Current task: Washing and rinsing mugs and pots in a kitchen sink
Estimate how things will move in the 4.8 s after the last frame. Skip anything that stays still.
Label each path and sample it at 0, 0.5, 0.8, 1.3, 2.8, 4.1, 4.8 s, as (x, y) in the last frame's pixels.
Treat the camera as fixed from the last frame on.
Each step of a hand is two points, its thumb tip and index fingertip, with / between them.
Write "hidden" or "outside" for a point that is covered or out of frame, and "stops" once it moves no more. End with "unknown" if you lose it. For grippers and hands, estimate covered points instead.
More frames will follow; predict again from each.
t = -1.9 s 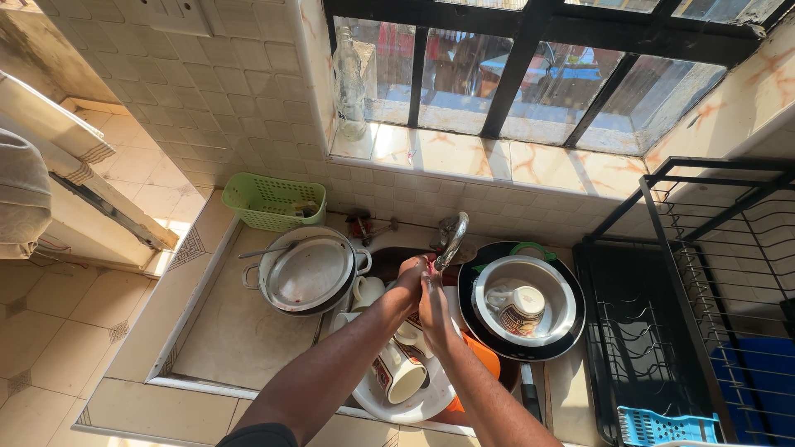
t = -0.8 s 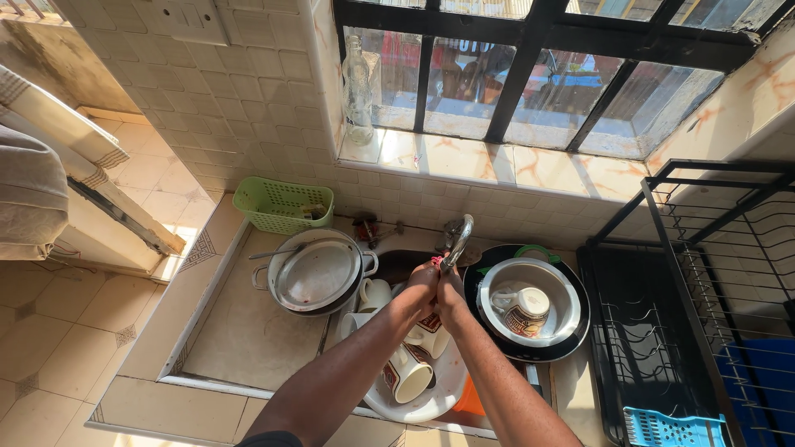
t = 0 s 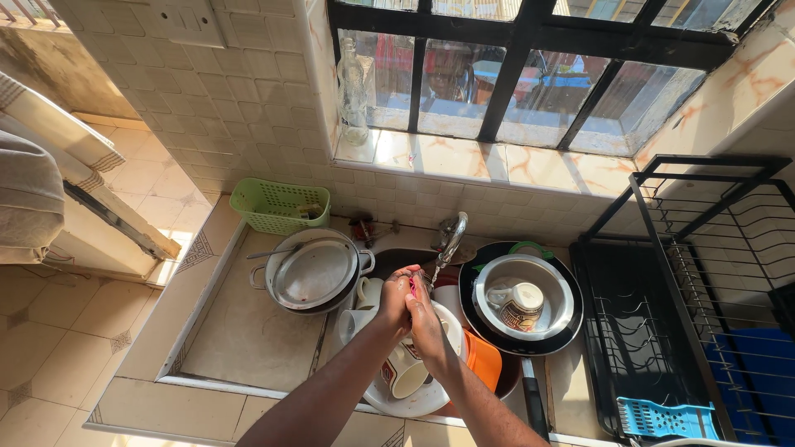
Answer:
pink dishcloth: (412, 284) (420, 281) (414, 295) (420, 300) (434, 298) (426, 316) (454, 305)
tan bar of soap: hidden hidden hidden hidden hidden (406, 299) (406, 315)
left hand: (410, 279)/(420, 269) (422, 298)/(430, 281) (413, 290)/(425, 279) (417, 294)/(433, 282) (430, 317)/(439, 291) (396, 288)/(408, 276) (399, 295)/(409, 289)
right hand: (411, 288)/(416, 268) (419, 294)/(423, 269) (413, 311)/(417, 283) (420, 320)/(426, 290) (441, 300)/(444, 283) (445, 300)/(430, 290) (448, 299)/(453, 289)

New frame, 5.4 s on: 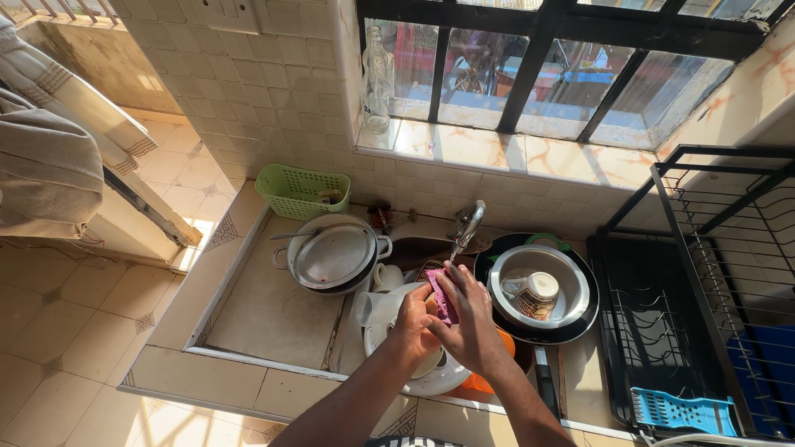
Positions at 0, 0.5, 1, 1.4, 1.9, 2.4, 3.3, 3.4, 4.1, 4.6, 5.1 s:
pink dishcloth: (440, 296) (450, 290) (458, 302) (470, 304) (475, 302) (485, 298) (485, 303) (481, 296) (468, 297) (448, 279) (452, 289)
tan bar of soap: (431, 304) (438, 305) (441, 305) (448, 311) (454, 320) (450, 322) (439, 312) (438, 311) (446, 310) hidden hidden
left hand: (441, 281)/(456, 286) (445, 288)/(465, 276) (443, 288)/(460, 279) (450, 296)/(463, 288) (455, 304)/(460, 299) (451, 307)/(461, 300) (437, 299)/(444, 292) (437, 298)/(443, 291) (443, 297)/(447, 287) (444, 296)/(452, 287) (440, 285)/(450, 281)
right hand: (425, 321)/(435, 272) (454, 308)/(446, 275) (463, 326)/(450, 281) (472, 319)/(466, 282) (481, 314)/(483, 291) (486, 300)/(494, 277) (483, 290)/(494, 292) (484, 288)/(494, 292) (471, 291)/(479, 301) (455, 289)/(451, 270) (454, 304)/(455, 283)

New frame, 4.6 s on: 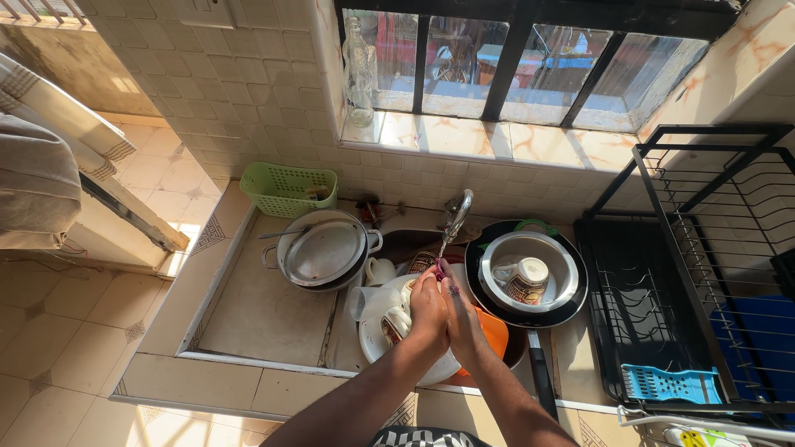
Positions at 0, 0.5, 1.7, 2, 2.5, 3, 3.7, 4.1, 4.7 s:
pink dishcloth: (440, 269) (444, 279) (447, 329) (452, 319) (465, 317) (458, 319) (455, 293) (466, 274) hidden
left hand: (437, 286)/(444, 277) (433, 276)/(442, 272) (430, 288)/(439, 275) (439, 291)/(448, 274) (463, 302)/(473, 272) (458, 295)/(462, 266) (429, 271)/(430, 258) (422, 266)/(429, 254) (446, 272)/(454, 261)
right hand: (448, 279)/(443, 260) (447, 294)/(447, 273) (447, 281)/(449, 267) (455, 275)/(459, 266) (473, 277)/(452, 273) (456, 286)/(443, 276) (467, 271)/(452, 255) (468, 264)/(464, 237) (441, 276)/(442, 247)

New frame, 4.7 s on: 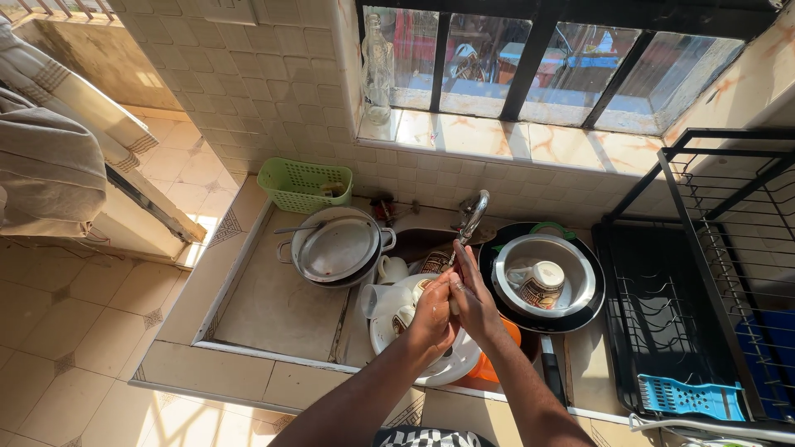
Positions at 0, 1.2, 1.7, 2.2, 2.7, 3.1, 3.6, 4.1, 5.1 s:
pink dishcloth: hidden (454, 313) (486, 286) (494, 274) (477, 280) (456, 295) (465, 264) (489, 277) (474, 269)
tan bar of soap: hidden (438, 295) (434, 288) (443, 288) (431, 267) (422, 251) (411, 231) (309, 175) (330, 185)
left hand: (458, 273)/(466, 262) (430, 278)/(439, 279) (429, 269)/(436, 268) (443, 270)/(447, 266) (450, 291)/(459, 282) (432, 265)/(444, 262) (405, 213)/(405, 213) (301, 156)/(293, 166) (458, 212)/(453, 215)
right hand: (453, 277)/(455, 247) (462, 274)/(445, 255) (486, 284)/(490, 268) (497, 271)/(499, 258) (471, 264)/(472, 252) (446, 278)/(443, 254) (471, 255)/(462, 250) (493, 268)/(484, 264) (474, 257)/(469, 251)

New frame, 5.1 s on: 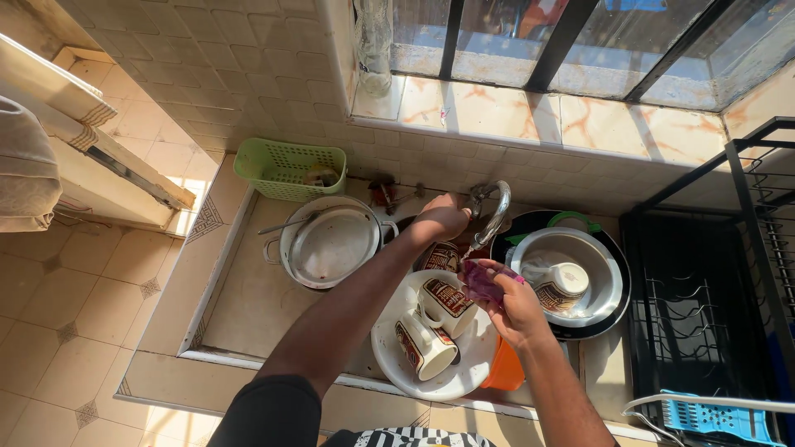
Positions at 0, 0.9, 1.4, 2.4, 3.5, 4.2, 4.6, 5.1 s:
pink dishcloth: (486, 284) (507, 324) (508, 347) (509, 365) (512, 358) (509, 361) (522, 316) (528, 362)
cream mug with brown and red print: (426, 346) (426, 346) (429, 363) (416, 362) (427, 363) (420, 384) (413, 391) (421, 329)
left hand: (469, 213)/(462, 212) (464, 222)/(460, 233) (407, 352)/(425, 337) (396, 320)/(405, 326) (414, 314)/(434, 307) (408, 341)/(423, 347) (407, 349)/(424, 362) (388, 299)/(405, 306)
right hand: (486, 271)/(480, 263) (508, 313)/(504, 304) (501, 343)/(507, 330) (509, 353)/(504, 340) (517, 341)/(511, 335) (480, 344)/(479, 351) (508, 309)/(518, 292) (508, 353)/(507, 341)

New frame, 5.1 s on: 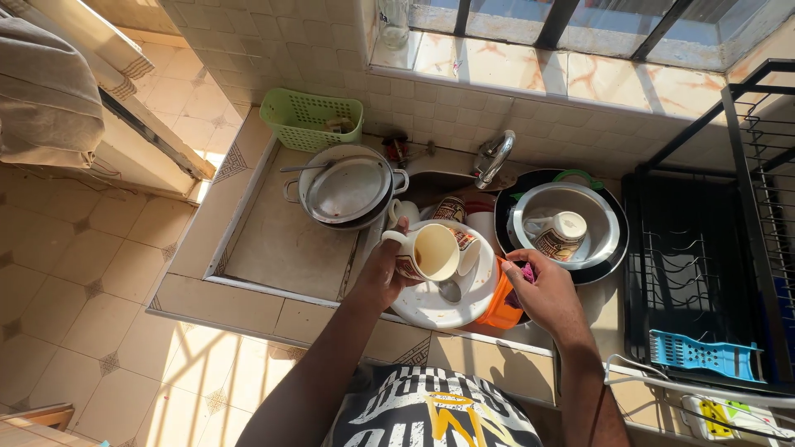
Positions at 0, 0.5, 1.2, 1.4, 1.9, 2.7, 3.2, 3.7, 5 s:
pink dishcloth: (524, 276) (539, 299) (535, 309) (541, 310) (515, 285) hidden hidden hidden hidden
cream mug with brown and red print: (427, 253) (450, 216) (529, 188) (535, 186) (453, 243) (450, 253) (452, 246) (456, 234) (443, 221)
left hand: (399, 221)/(414, 234) (424, 186)/(436, 194) (564, 222)/(541, 157) (575, 221)/(538, 152) (444, 207)/(427, 212) (454, 223)/(433, 226) (453, 218)/(435, 225) (437, 232)/(440, 225) (429, 193)/(435, 192)
right hand: (505, 265)/(506, 260) (523, 285)/(520, 279) (519, 294)/(518, 284) (529, 293)/(524, 286) (526, 277)/(517, 260) (409, 332)/(423, 308) (431, 298)/(431, 307) (445, 236)/(434, 226) (431, 257)/(442, 267)

